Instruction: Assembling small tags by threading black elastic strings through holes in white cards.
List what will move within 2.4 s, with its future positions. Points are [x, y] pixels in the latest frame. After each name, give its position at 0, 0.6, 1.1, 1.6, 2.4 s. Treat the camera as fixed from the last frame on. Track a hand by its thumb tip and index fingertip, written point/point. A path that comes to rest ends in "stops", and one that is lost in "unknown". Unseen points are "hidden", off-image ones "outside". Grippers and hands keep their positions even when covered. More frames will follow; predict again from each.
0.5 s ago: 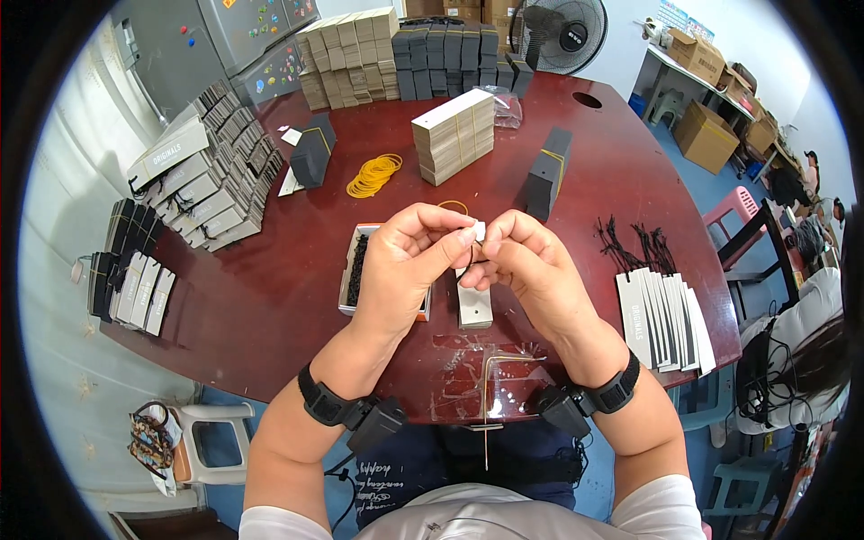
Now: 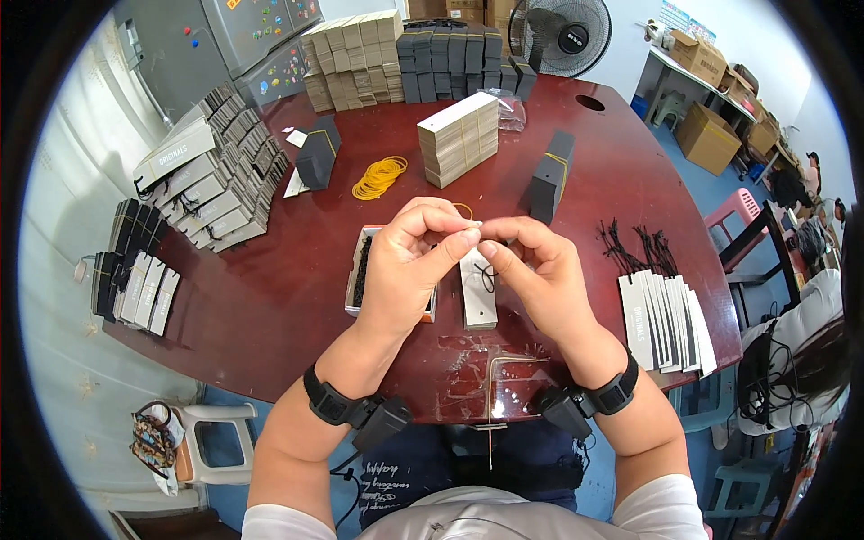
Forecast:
black elastic string: [486, 274] [481, 257] [484, 257] [479, 259] [500, 245]
small white tag: [475, 232] [473, 233] [469, 233] [470, 238] [483, 259]
left hand: [470, 238]/[468, 230] [454, 223]/[458, 218] [409, 263]/[405, 254] [457, 253]/[456, 249] [476, 254]/[485, 242]
right hand: [486, 251]/[480, 227] [496, 242]/[488, 238] [498, 232]/[495, 229] [487, 242]/[484, 237] [509, 225]/[506, 224]

